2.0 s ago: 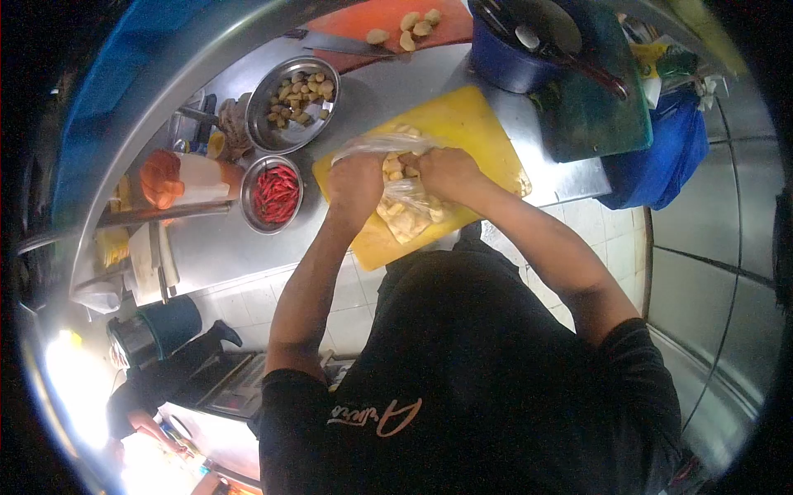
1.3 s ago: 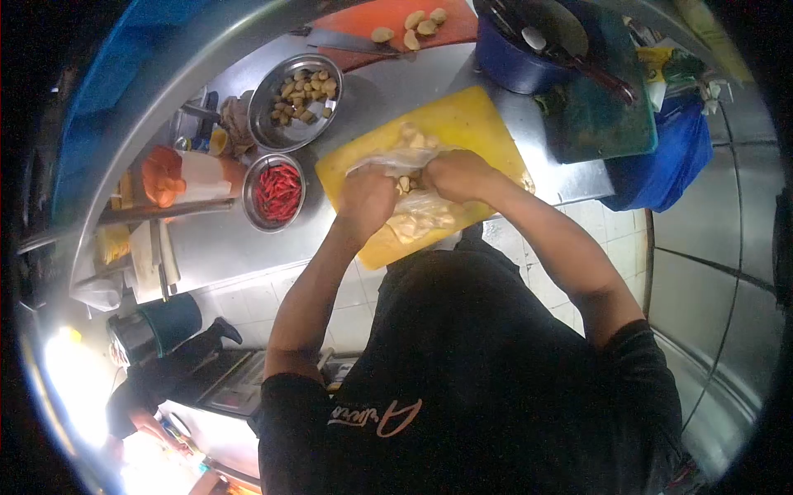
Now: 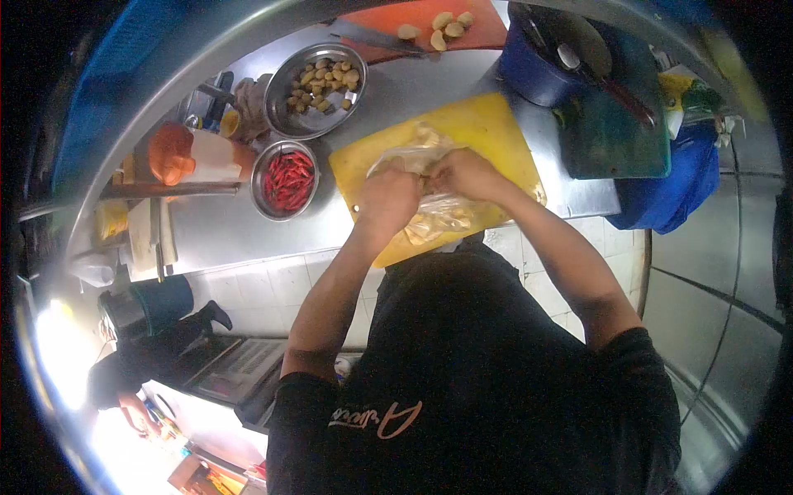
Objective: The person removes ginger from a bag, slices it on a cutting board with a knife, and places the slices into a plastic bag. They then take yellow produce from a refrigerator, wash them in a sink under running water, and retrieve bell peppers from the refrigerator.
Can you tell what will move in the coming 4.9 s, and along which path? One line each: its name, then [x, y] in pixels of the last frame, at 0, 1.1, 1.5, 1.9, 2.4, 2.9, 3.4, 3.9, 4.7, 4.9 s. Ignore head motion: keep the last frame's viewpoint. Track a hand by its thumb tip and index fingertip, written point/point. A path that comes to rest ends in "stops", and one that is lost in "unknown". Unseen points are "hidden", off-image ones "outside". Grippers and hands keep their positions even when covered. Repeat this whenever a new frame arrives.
clear plastic bag of ginger: [424, 192] [449, 190] [448, 191] [432, 186] [413, 192] [426, 185] [438, 184] stops
left hand: [412, 185]/[409, 186] [433, 194]/[428, 180] [433, 193]/[429, 187] [409, 200]/[400, 190] [385, 175]/[382, 165] [413, 163]/[409, 155] [426, 168]/[429, 157] [421, 156]/[422, 152] [410, 168]/[405, 151] [410, 166]/[407, 151]
right hand: [434, 186]/[437, 179] [468, 239]/[469, 243] [477, 233]/[466, 237] [450, 203]/[445, 201] [419, 179]/[419, 180] [445, 150]/[434, 147] [467, 157]/[456, 154] [453, 158]/[456, 155] [451, 161]/[452, 158] [465, 165]/[458, 160]

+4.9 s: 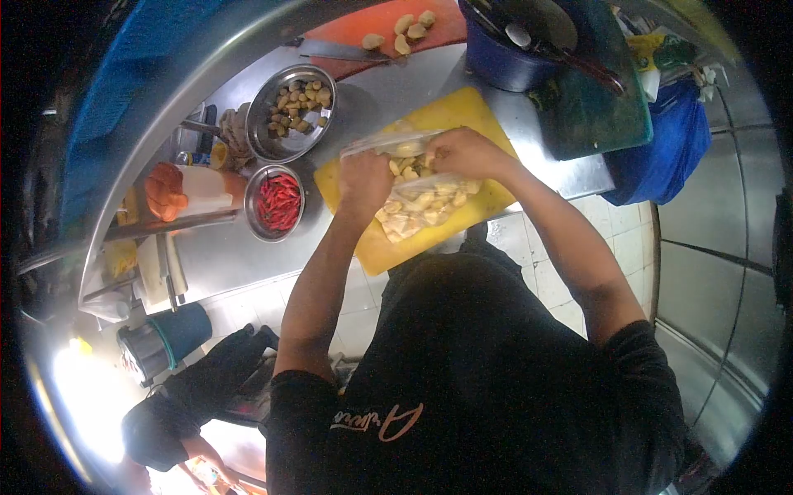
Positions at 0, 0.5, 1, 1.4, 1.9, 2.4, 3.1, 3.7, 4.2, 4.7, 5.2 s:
clear plastic bag of ginger: [413, 186] [426, 180] [440, 171] [445, 182] [450, 175] [433, 181] [418, 186] [417, 181] stops
handful of ginger pieces: hidden hidden [485, 149] [461, 153] [465, 156] [469, 160] hidden hidden [464, 189] [467, 186] [471, 190]
left hand: [389, 173]/[384, 159] [416, 155]/[414, 138] [433, 181]/[433, 174] [447, 145]/[449, 142] [450, 170]/[452, 161] [420, 214]/[419, 189] [408, 215]/[396, 209] [414, 201]/[411, 201] [418, 199]/[416, 194] [420, 198]/[417, 197] [406, 201]/[401, 198]
right hand: [439, 165]/[432, 160] [449, 142]/[445, 129] [485, 131]/[473, 130] [463, 154]/[468, 150] [462, 157]/[463, 151] [459, 168]/[458, 167] [439, 196]/[443, 196] [436, 193]/[440, 191] [461, 161]/[447, 177] [472, 155]/[455, 172] [477, 158]/[458, 176]

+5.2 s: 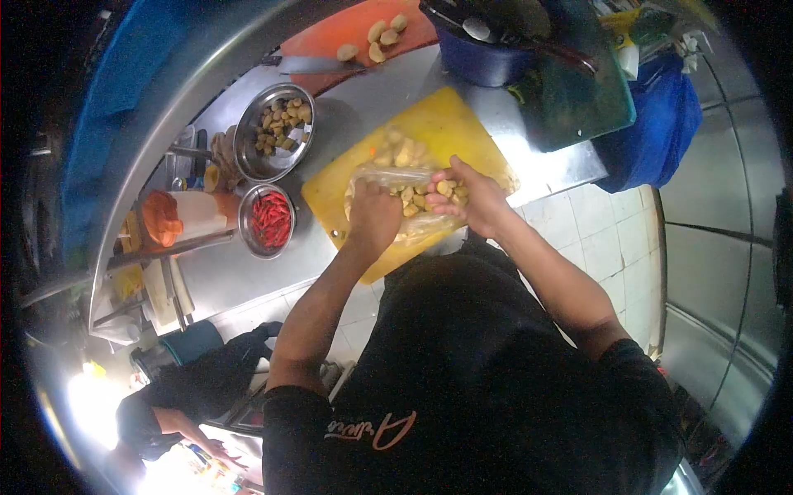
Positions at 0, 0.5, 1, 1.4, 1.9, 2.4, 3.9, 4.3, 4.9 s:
clear plastic bag of ginger: [403, 186] [387, 183] [388, 185] [384, 184] [377, 186] [370, 184] [371, 197] [356, 191] [370, 188]
handful of ginger pieces: [452, 192] [433, 201] hidden hidden hidden hidden hidden [387, 206] [419, 203]
left hand: [391, 208]/[386, 206] [411, 208]/[408, 201] [379, 217]/[373, 208] [361, 228]/[352, 218] [364, 220]/[358, 218] [352, 213]/[345, 210] [341, 222]/[333, 218] [373, 213]/[366, 202] [376, 216]/[375, 214]
right hand: [455, 159]/[437, 179] [427, 167]/[417, 182] [392, 213]/[395, 213] [378, 210]/[379, 209] [373, 215]/[380, 210] [364, 213]/[370, 208] [371, 215]/[373, 212] [376, 176]/[370, 193] [417, 172]/[400, 183]

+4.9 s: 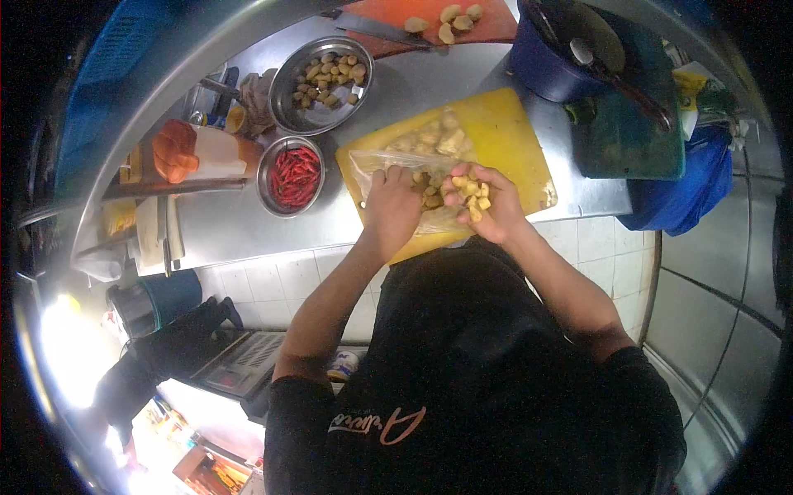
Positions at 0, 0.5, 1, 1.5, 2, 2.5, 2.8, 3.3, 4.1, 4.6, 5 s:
clear plastic bag of ginger: [415, 167] [424, 173] [424, 177] [427, 177] [425, 177] [425, 175] [447, 174] [432, 169] [366, 172] [217, 269] [230, 229]
handful of ginger pieces: [472, 196] [480, 206] [476, 185] [469, 188] [474, 168] [487, 184] [499, 198] [499, 197] [517, 198] [475, 188] [486, 202]
left hand: [417, 197]/[415, 195] [414, 160]/[414, 146] [401, 199]/[400, 192] [419, 173]/[414, 157] [398, 167]/[395, 160] [411, 164]/[407, 161] [447, 175]/[438, 165] [501, 230]/[497, 201] [302, 170]/[302, 147] [138, 266]/[136, 256] [193, 214]/[179, 197]
right hand: [478, 165]/[458, 171] [468, 181]/[453, 181] [466, 185]/[462, 181] [456, 193]/[445, 184] [464, 172]/[458, 163] [486, 153]/[462, 156] [518, 171]/[487, 167] [510, 173]/[483, 171] [520, 169]/[509, 171] [456, 167]/[454, 171] [479, 184]/[475, 186]

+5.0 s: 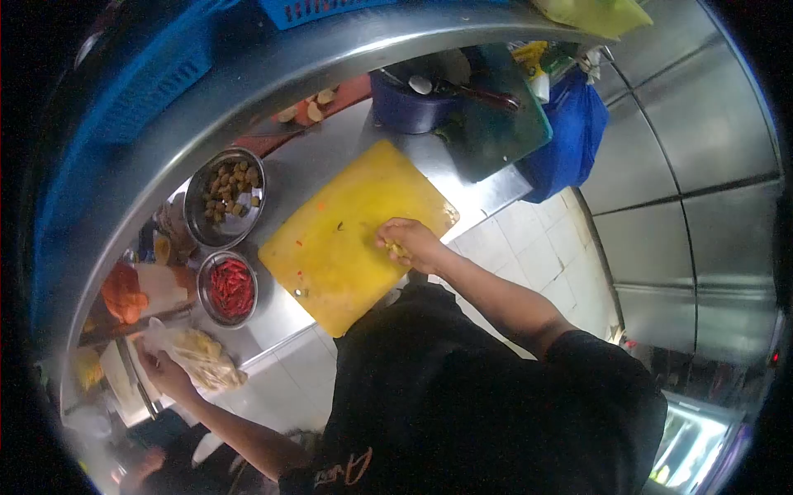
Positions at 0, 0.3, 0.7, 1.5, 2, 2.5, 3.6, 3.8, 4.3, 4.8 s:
handful of ginger pieces: [395, 247] [427, 254] [512, 246] [517, 221] [490, 225] [468, 234] [359, 226] [361, 236] stops
blue-green cutting board: [499, 124] [499, 124] [501, 111] [464, 204] [372, 249] [353, 259] [359, 221] [356, 228] stops
large knife with dark red handle: [449, 87] [449, 87] [449, 87] [449, 87] [449, 87] [449, 87] [449, 87] [449, 87] [464, 88] [429, 194]
left hand: [156, 349]/[138, 336] [176, 341]/[155, 333] [524, 167]/[497, 137] [462, 342]/[431, 320] [304, 302]/[303, 291] [303, 346]/[303, 332] [353, 283]/[324, 264] [366, 262]/[334, 240] [372, 236]/[361, 218] [363, 238]/[357, 226]
right hand: [382, 235]/[380, 237] [418, 238]/[417, 243] [509, 226]/[503, 229] [513, 200]/[510, 207] [490, 206]/[484, 213] [471, 212]/[463, 219] [353, 257]/[345, 241] [396, 213]/[387, 195] [522, 94]/[498, 89] [483, 284]/[470, 242]

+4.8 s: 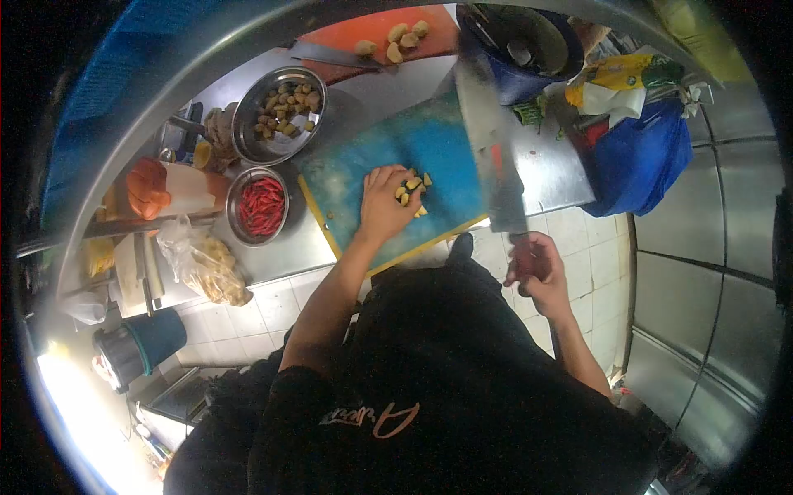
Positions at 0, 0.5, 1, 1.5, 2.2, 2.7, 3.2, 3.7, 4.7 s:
handful of ginger pieces: [413, 192] [417, 192] [421, 211] [418, 194] [412, 192] [413, 191] [410, 191] [412, 193] [419, 189]
large knife with dark red handle: [496, 167] [443, 180] [479, 160] [440, 177] [428, 183] [412, 172] [413, 179] [419, 176] [416, 171]
left hand: [414, 190]/[411, 177] [410, 189]/[411, 181] [428, 169]/[435, 151] [414, 186]/[415, 178] [407, 183]/[408, 177] [406, 185]/[409, 178] [397, 192]/[396, 183] [407, 190]/[405, 180] [407, 193]/[406, 182]
right hand: [521, 278]/[522, 231] [482, 220]/[486, 202] [502, 206]/[506, 198] [476, 223]/[482, 208] [471, 225]/[475, 210] [448, 212]/[455, 200] [456, 224]/[463, 211] [461, 218]/[468, 207] [456, 207]/[462, 191]

